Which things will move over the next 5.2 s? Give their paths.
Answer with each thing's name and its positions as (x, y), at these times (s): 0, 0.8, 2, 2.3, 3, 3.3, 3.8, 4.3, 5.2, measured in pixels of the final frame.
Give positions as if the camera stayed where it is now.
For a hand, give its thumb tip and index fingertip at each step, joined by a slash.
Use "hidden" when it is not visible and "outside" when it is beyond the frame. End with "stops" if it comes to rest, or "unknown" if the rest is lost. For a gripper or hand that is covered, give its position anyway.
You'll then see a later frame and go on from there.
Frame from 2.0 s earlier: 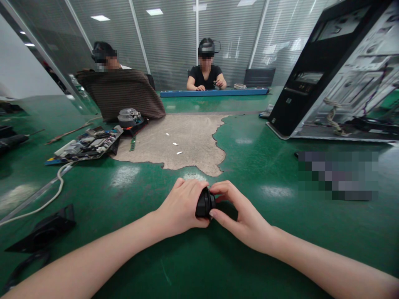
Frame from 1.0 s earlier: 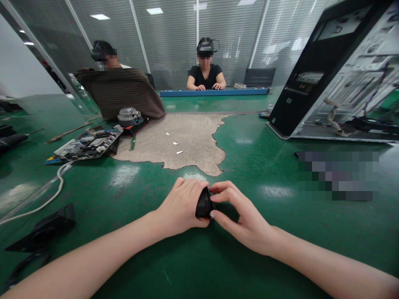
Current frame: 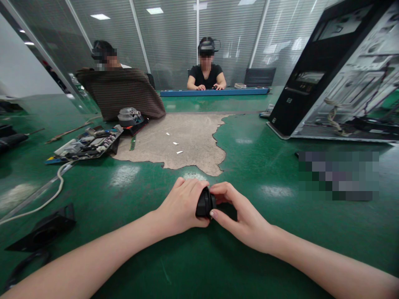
right hand: (214, 212)/(210, 197) (216, 213)/(213, 205) (216, 215)/(213, 205) (215, 210)/(209, 192) (215, 211)/(208, 195) (217, 214)/(212, 203) (216, 213)/(211, 200) stops

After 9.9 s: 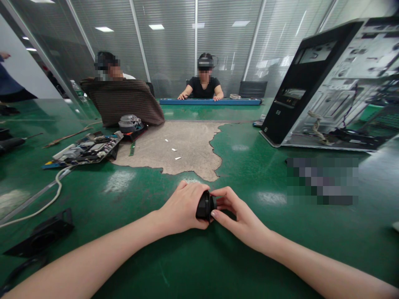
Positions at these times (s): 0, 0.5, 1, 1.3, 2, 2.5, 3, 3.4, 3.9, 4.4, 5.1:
right hand: (214, 213)/(211, 199) (214, 214)/(210, 198) (219, 204)/(220, 195) (209, 209)/(214, 199) (213, 207)/(212, 203) (212, 215)/(207, 201) (214, 209)/(208, 203) (214, 206)/(209, 201) (215, 211)/(209, 204) stops

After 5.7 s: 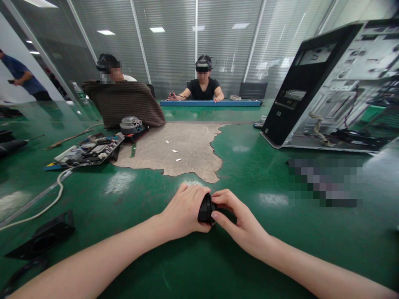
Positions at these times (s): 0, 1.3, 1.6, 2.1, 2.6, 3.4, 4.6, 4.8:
left hand: (207, 221)/(210, 196) (209, 229)/(214, 196) stops

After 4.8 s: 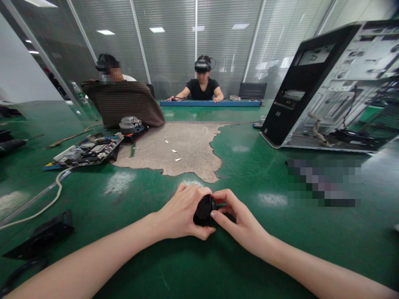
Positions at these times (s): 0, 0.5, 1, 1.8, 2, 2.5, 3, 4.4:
right hand: (213, 212)/(210, 201) (213, 213)/(210, 198) (214, 213)/(211, 200) (215, 212)/(209, 201) (216, 215)/(211, 206) (215, 214)/(210, 201) (213, 213)/(211, 200) (216, 214)/(213, 209)

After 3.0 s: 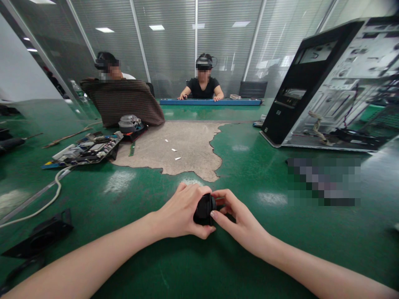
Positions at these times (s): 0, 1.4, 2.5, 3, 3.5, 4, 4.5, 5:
right hand: (213, 212)/(211, 199) (216, 214)/(213, 208) (214, 215)/(210, 202) (214, 211)/(209, 200) (215, 212)/(211, 197) (215, 212)/(212, 202) (216, 213)/(215, 208) (216, 216)/(212, 206)

